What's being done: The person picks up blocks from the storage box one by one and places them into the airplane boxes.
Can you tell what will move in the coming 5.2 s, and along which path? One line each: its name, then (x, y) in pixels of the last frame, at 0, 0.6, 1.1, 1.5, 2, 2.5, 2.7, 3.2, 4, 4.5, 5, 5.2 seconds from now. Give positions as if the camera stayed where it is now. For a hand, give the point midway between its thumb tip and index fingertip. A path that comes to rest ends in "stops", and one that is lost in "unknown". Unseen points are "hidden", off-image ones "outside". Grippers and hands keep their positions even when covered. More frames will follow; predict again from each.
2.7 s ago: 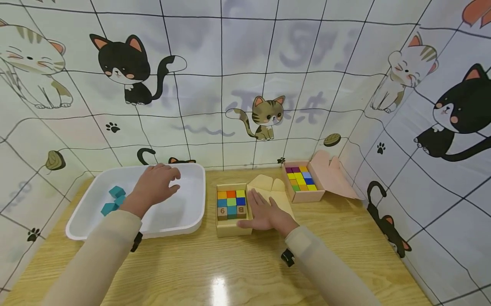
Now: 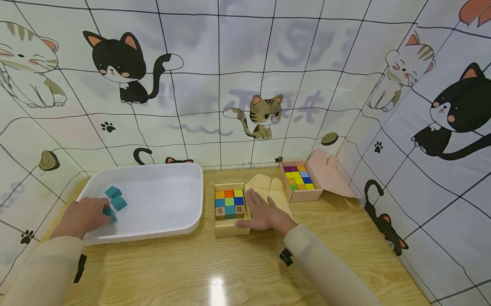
teal cube block: (109, 212) (110, 206) (115, 199) (139, 189) (169, 180) (201, 182) (212, 189) (223, 211) (222, 217) stops
left hand: (109, 218) (115, 212) (121, 203) (143, 191) (172, 183) (204, 183) (217, 191) (228, 214) (223, 217) (208, 192) (132, 193) (122, 200)

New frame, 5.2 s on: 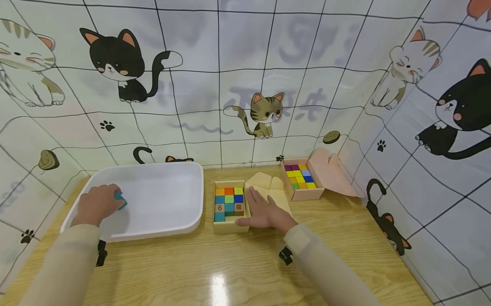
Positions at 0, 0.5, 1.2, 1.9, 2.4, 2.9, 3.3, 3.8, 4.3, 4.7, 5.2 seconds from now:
teal cube block: (121, 202) (121, 201) (127, 199) (171, 187) (218, 199) (228, 212) (230, 215) stops
left hand: (122, 199) (121, 206) (126, 203) (174, 188) (221, 200) (233, 213) (233, 217) (228, 208) (161, 193) (122, 201) unknown

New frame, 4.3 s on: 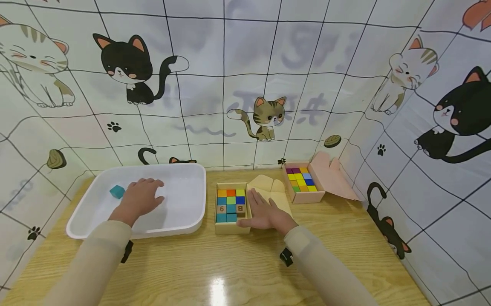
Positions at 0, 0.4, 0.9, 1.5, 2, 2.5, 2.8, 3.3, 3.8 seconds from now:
teal cube block: (117, 192) (117, 192) (120, 192) (122, 192) (126, 195) (128, 196) (140, 189) (170, 182) (209, 189)
left hand: (165, 193) (126, 200) unknown

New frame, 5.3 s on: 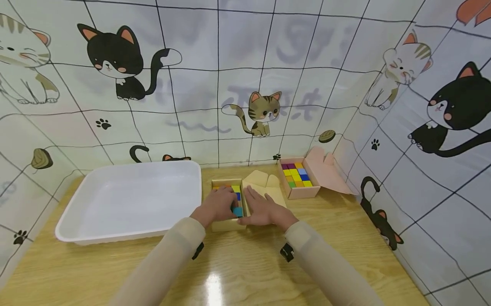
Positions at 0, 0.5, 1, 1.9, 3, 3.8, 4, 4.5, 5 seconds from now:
teal cube block: (238, 211) (237, 213) (238, 225) stops
yellow cardboard box of blocks: (229, 206) (229, 206) (229, 206) (229, 206) (234, 212) (233, 215) (238, 217) (251, 222) (265, 228)
left hand: (239, 214) (238, 212) (228, 202) (156, 197) (137, 206) (106, 218) stops

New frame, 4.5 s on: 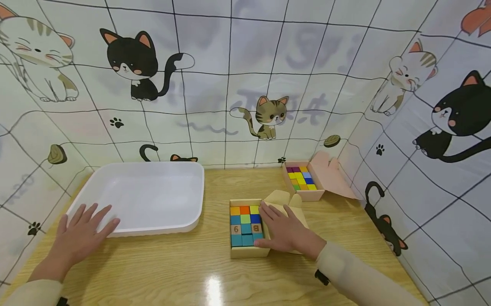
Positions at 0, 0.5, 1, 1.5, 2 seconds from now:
yellow cardboard box of blocks: (256, 223) (269, 229) (270, 229) (298, 227) (317, 226)

